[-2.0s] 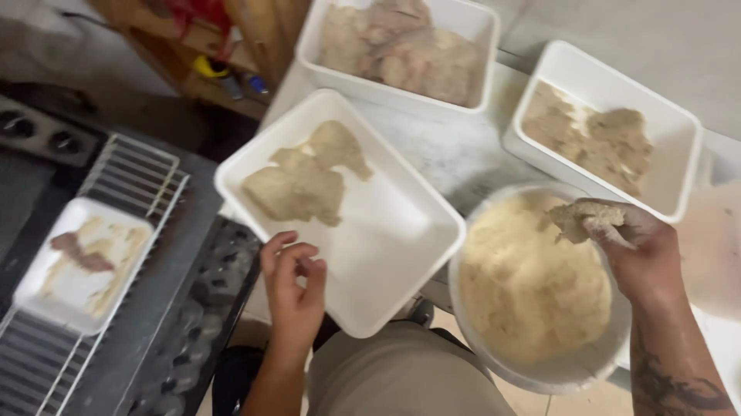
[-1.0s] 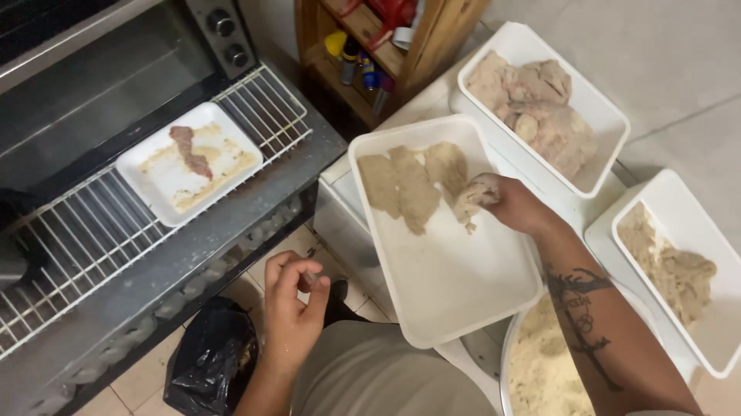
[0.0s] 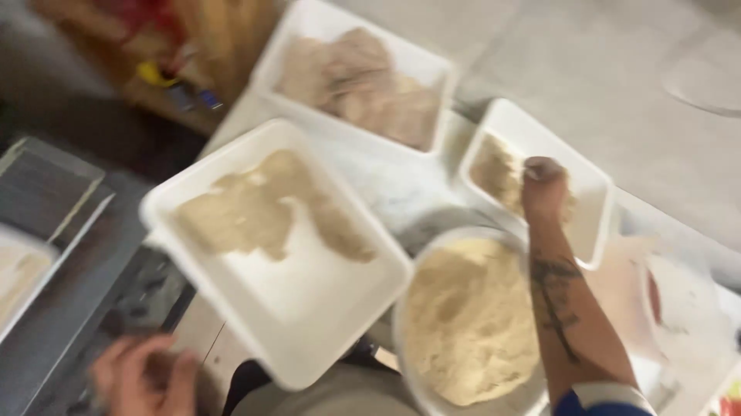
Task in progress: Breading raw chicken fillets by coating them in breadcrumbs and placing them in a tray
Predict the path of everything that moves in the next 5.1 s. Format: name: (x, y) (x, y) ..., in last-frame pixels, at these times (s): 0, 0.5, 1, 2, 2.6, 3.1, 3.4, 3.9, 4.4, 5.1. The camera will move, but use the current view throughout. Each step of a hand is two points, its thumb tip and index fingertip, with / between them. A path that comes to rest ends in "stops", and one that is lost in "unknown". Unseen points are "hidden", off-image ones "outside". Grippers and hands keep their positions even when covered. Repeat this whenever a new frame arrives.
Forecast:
small pointed chicken fillet: hidden (500, 179) (490, 186) (447, 289) (473, 280) (469, 275) (475, 272) (445, 280) (477, 276) (496, 297)
right hand: (530, 175)/(525, 164) (481, 155)/(510, 148) (504, 189)/(505, 184) (474, 315)/(483, 276) (474, 292)/(473, 273) (465, 291)/(466, 268) (469, 281)/(474, 265) (443, 345)/(466, 314) (469, 278)/(482, 288) (493, 297)/(504, 288)

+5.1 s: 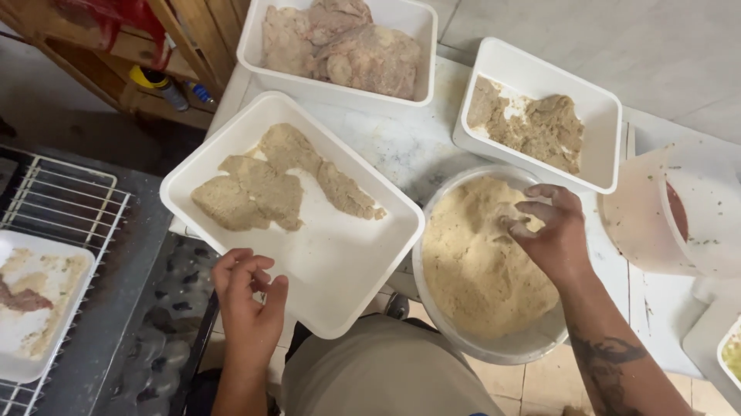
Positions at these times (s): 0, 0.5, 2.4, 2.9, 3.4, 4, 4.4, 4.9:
small pointed chicken fillet: (513, 222) (366, 222) (335, 225) stops
large flat chicken fillet: (483, 102) (483, 102) (483, 102) (491, 102) (516, 88) (532, 225) (487, 239) (481, 248)
left hand: (279, 281)/(273, 267) (255, 293)/(242, 285) unknown
right hand: (510, 220)/(519, 209) (366, 232)/(365, 215) (503, 107)/(515, 100) (484, 92)/(503, 82) (525, 87)/(534, 82) (538, 220)/(529, 202) (489, 200)/(504, 208) (478, 244)/(481, 214)

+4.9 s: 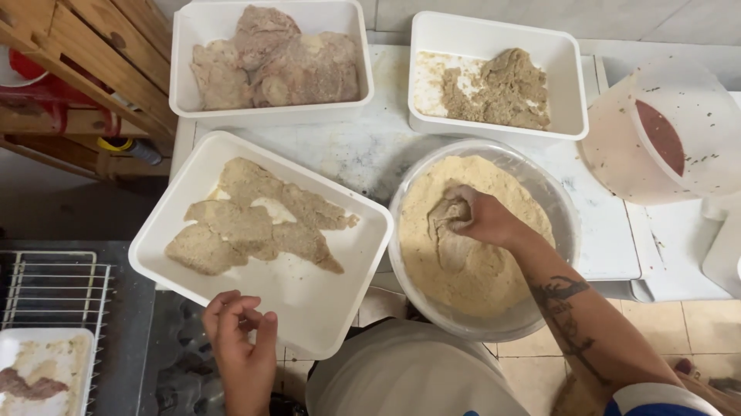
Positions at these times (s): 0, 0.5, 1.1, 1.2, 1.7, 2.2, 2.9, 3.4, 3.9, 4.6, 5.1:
large flat chicken fillet: (450, 231) (457, 228) (468, 233) (480, 238) (510, 225) (500, 237) (502, 238) (514, 239) (540, 218) (592, 205) (604, 199)
left hand: (269, 314)/(259, 305) (284, 313)/(274, 304) (293, 305)/(284, 295) (289, 305)/(281, 295) (286, 302)/(280, 294) (289, 302)/(281, 292) (291, 306)/(282, 296) (283, 307)/(274, 296) (283, 303)/(274, 294) (292, 303)/(282, 292) (288, 311)/(278, 302)
right hand: (448, 228)/(445, 196) (449, 236)/(471, 206) (465, 234)/(475, 214) (480, 230)/(481, 221) (506, 256)/(521, 241) (497, 244)/(495, 233) (521, 238)/(506, 208) (529, 226)/(532, 227) (569, 211)/(561, 211) (636, 195)/(654, 185) (624, 181)/(626, 178)

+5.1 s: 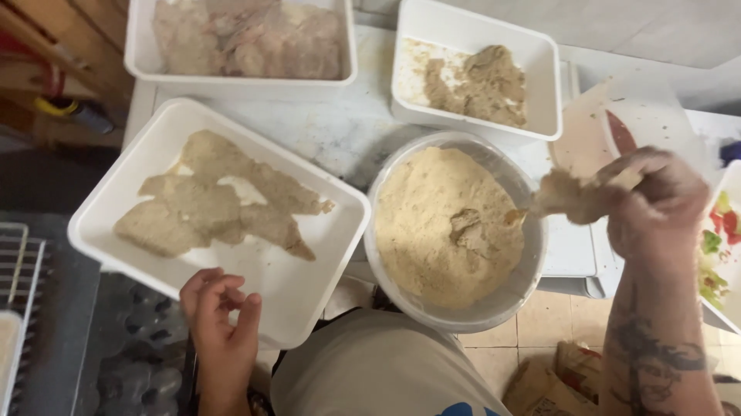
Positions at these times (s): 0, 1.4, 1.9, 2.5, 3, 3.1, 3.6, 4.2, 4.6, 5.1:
large flat chicken fillet: (579, 195) (415, 225) (415, 225) (415, 225) (423, 214) (425, 209) (478, 172) (407, 178) (249, 278) (243, 280)
left hand: (253, 298)/(242, 287) (245, 301)/(235, 291) (240, 300)/(231, 290) (253, 295)/(246, 286) (251, 296)/(243, 285) (248, 296)/(240, 286) (244, 296)/(236, 285) (208, 312)/(200, 309) (155, 351)/(144, 354) (173, 352)/(157, 356)
right hand: (597, 180)/(600, 177) (435, 196)/(432, 187) (448, 190)/(468, 185) (437, 254)/(446, 207) (429, 208)/(432, 204) (432, 205)/(435, 209) (483, 181)/(483, 155) (430, 160)/(425, 140) (285, 260)/(277, 253) (285, 266)/(267, 256)

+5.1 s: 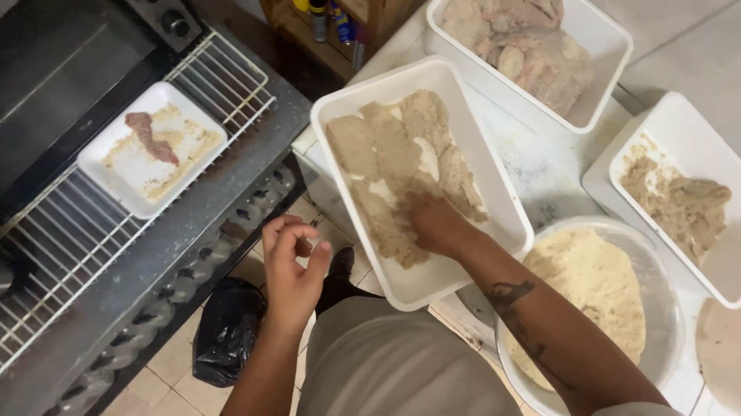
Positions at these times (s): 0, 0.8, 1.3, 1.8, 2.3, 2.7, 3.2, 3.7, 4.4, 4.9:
small rounded chicken fillet: (592, 314) (593, 331) (609, 317) (576, 302) (597, 297) (609, 301) (675, 311) (574, 295) (593, 317) (650, 315)
left hand: (326, 243)/(314, 238) (365, 234)/(361, 219) (373, 233)/(372, 219) (378, 230)/(377, 218) (377, 232)/(375, 221) (377, 226)/(376, 218) (384, 226)/(387, 217) (384, 229)/(386, 219) (379, 237)/(380, 228) (366, 241)/(367, 235)
right hand: (415, 237)/(406, 219) (572, 353)/(602, 314) (624, 324)/(612, 326) (597, 302)/(590, 294) (545, 349)/(584, 329) (610, 308)/(609, 310) (661, 310)/(662, 317) (582, 299)/(600, 271) (593, 336)/(595, 313) (654, 314)/(660, 322)

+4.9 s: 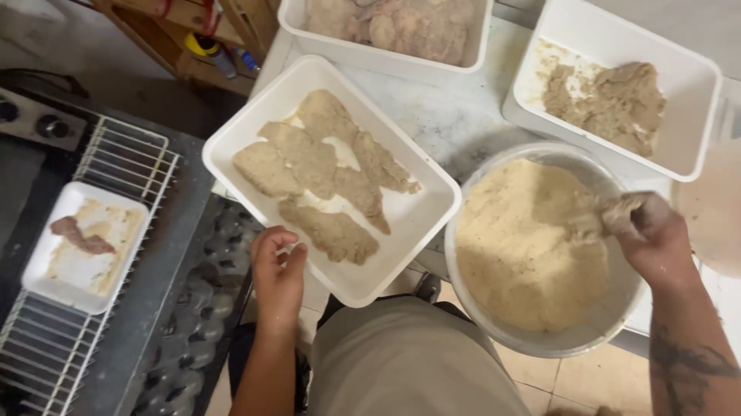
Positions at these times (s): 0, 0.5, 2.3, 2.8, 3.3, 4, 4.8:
small rounded chicken fillet: (604, 216) (485, 173) (346, 227) stops
ragged crumb-covered chicken fillet: (562, 92) (562, 92) (562, 92) (565, 94) (641, 80) (561, 214) (573, 197)
left hand: (300, 248)/(297, 243) (285, 251)/(279, 247) unknown
right hand: (606, 214)/(614, 219) (495, 178)/(498, 160) (617, 73)/(663, 68) (561, 106)/(563, 102) (642, 83)/(655, 51) (549, 260)/(549, 221) (581, 211)/(591, 177)

